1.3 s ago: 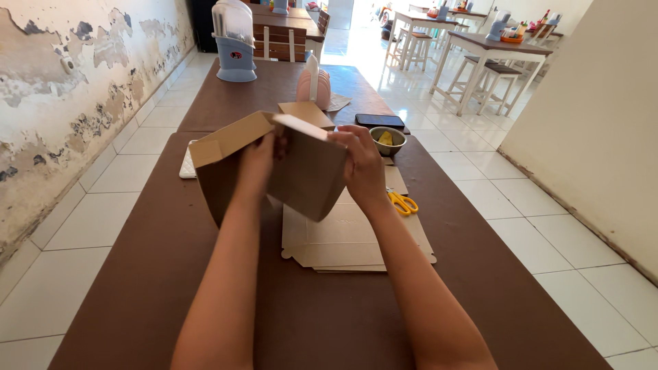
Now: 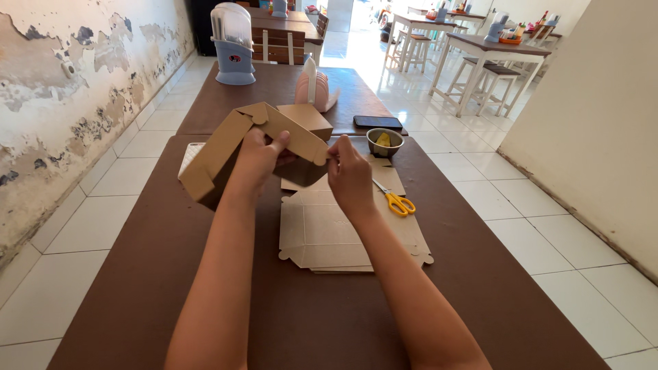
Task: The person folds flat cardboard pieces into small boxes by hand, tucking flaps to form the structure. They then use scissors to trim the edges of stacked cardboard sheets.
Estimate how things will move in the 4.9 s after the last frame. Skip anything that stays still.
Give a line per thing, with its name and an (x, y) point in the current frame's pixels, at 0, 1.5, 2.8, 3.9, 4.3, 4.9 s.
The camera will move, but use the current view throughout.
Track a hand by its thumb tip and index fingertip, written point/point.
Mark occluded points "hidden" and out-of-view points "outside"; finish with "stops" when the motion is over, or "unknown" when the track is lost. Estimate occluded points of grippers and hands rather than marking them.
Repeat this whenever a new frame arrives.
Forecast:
folded brown cardboard box: (257, 156) (272, 154) (269, 153) (263, 171) stops
left hand: (286, 131)/(288, 132) (307, 157)/(305, 154) (307, 150)/(307, 152) (289, 178)/(293, 173) (300, 177)/(303, 179) (301, 162)/(297, 163)
right hand: (332, 152)/(336, 146) (317, 160)/(324, 160) (316, 156)/(318, 152) (310, 165)/(302, 138) (319, 172)/(297, 150) (319, 158)/(319, 148)

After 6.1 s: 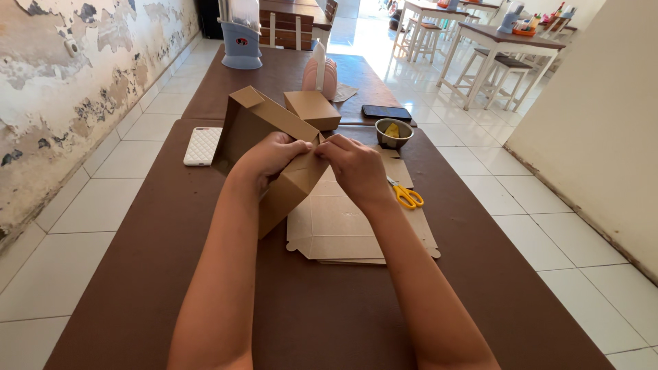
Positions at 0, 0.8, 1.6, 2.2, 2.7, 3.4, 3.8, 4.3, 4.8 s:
folded brown cardboard box: (269, 162) (271, 163) (273, 164) (305, 180) (311, 181) (303, 180) (302, 179) (312, 179) (315, 174)
left hand: (307, 144)/(310, 150) (312, 147)/(308, 144) (322, 155)/(318, 147) (363, 193)/(357, 183) (344, 148)/(329, 135) (336, 136)/(334, 126) (332, 117)/(338, 124) (334, 128)/(341, 127) (338, 128)/(343, 123)
right hand: (325, 152)/(321, 152) (328, 160)/(322, 153) (334, 160)/(334, 148) (343, 158)/(352, 117) (337, 145)/(354, 123) (335, 148)/(355, 126) (338, 146)/(351, 131) (365, 120)/(360, 124) (358, 124)/(356, 124)

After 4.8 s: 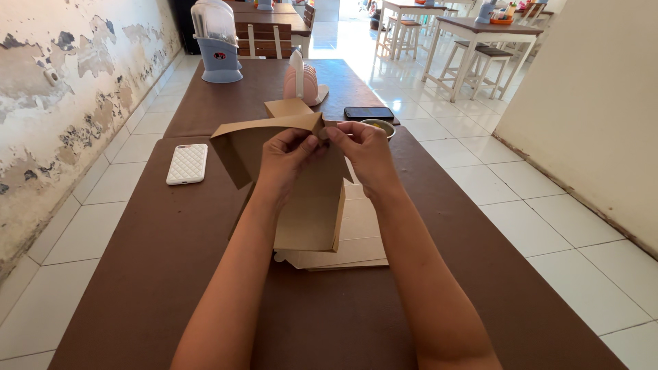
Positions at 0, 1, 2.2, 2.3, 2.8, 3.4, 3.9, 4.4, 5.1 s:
folded brown cardboard box: (295, 185) (289, 184) (272, 174) (282, 176) (289, 168) (288, 157) (289, 164) (307, 129) (322, 180)
left hand: (313, 137)/(318, 132) (316, 138)/(317, 130) (301, 132)/(304, 128) (296, 127)/(301, 128) (289, 122)/(288, 126) (258, 159)/(254, 154) (250, 140)/(252, 148) (287, 115)/(271, 121) (302, 140)/(301, 144)
right hand: (332, 131)/(331, 131) (327, 131)/(326, 125) (311, 141)/(310, 133) (308, 148)/(303, 133) (314, 164)/(328, 140) (333, 151)/(336, 128) (341, 132)/(338, 145) (301, 161)/(312, 108) (331, 149)/(318, 142)

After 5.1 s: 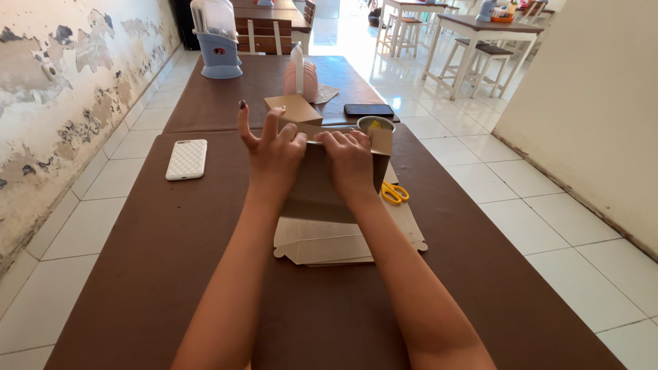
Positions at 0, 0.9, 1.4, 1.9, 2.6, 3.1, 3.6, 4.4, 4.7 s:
folded brown cardboard box: (321, 175) (320, 173) (316, 173) (310, 173) (307, 171) (306, 170) (306, 173) (326, 180) (331, 167)
left hand: (301, 134)/(299, 139) (308, 137)/(307, 141) (295, 140)/(296, 145) (283, 141)/(285, 146) (268, 141)/(273, 146) (259, 141)/(265, 146) (260, 145)/(265, 147) (286, 156)/(287, 154) (292, 151)/(300, 134)
right hand: (330, 144)/(317, 137) (327, 141)/(322, 141) (327, 139)/(323, 143) (330, 143)/(324, 143) (333, 142)/(332, 145) (339, 141)/(336, 142) (350, 147)/(340, 144) (387, 129)/(364, 139) (385, 130)/(380, 133)

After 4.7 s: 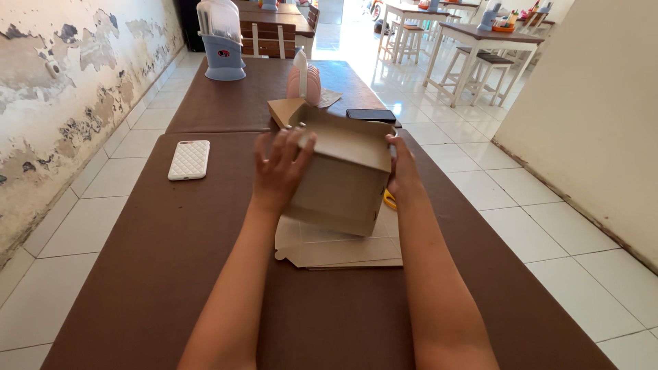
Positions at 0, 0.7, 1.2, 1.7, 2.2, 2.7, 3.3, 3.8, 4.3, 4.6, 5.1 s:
folded brown cardboard box: (334, 170) (336, 132) (304, 145) (308, 146) (314, 134) (307, 118) (340, 149) (337, 161) (356, 116) (328, 128) (301, 118)
left hand: (297, 153)/(304, 137) (292, 160)/(283, 154) (295, 157)/(278, 132) (301, 153)/(293, 132) (316, 157)/(319, 125) (318, 161)/(282, 101) (292, 146)/(248, 120) (281, 144)/(290, 142) (244, 172)/(247, 171) (232, 183)/(237, 179) (223, 181)/(230, 179)
right hand: (389, 134)/(383, 136) (372, 138)/(427, 116) (324, 172)/(319, 118) (323, 171)/(318, 127) (327, 152)/(340, 125) (318, 157)/(330, 124) (369, 130)/(381, 105) (383, 133)/(384, 116) (365, 139)/(388, 111) (324, 157)/(327, 130) (296, 134)/(292, 118)

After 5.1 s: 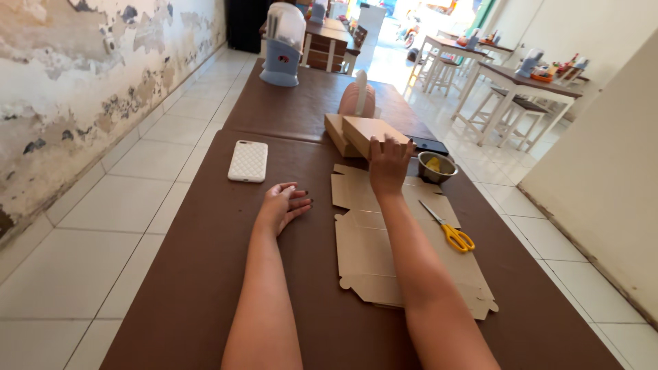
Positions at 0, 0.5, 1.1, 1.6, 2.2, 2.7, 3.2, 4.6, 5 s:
folded brown cardboard box: (374, 138) (363, 127) stops
yellow-handled scissors: (450, 230) (450, 230) (450, 230) (449, 229) (448, 230) (454, 234) (448, 238) (471, 237) (471, 241)
left hand: (291, 188)/(296, 186) (290, 188)/(295, 187) (295, 191)/(299, 189) (296, 193)/(298, 191) (345, 209)/(325, 202) (366, 214)/(341, 207) (357, 212)/(334, 205) (357, 212)/(339, 217) (357, 212)/(340, 217)
right hand: (373, 155)/(376, 139) (364, 163)/(369, 129) (433, 239)/(437, 211) (455, 242)/(463, 231) (452, 242)/(462, 230) (452, 244)/(471, 241) (446, 248)/(463, 242) (473, 254)/(472, 256) (468, 254)/(472, 255)

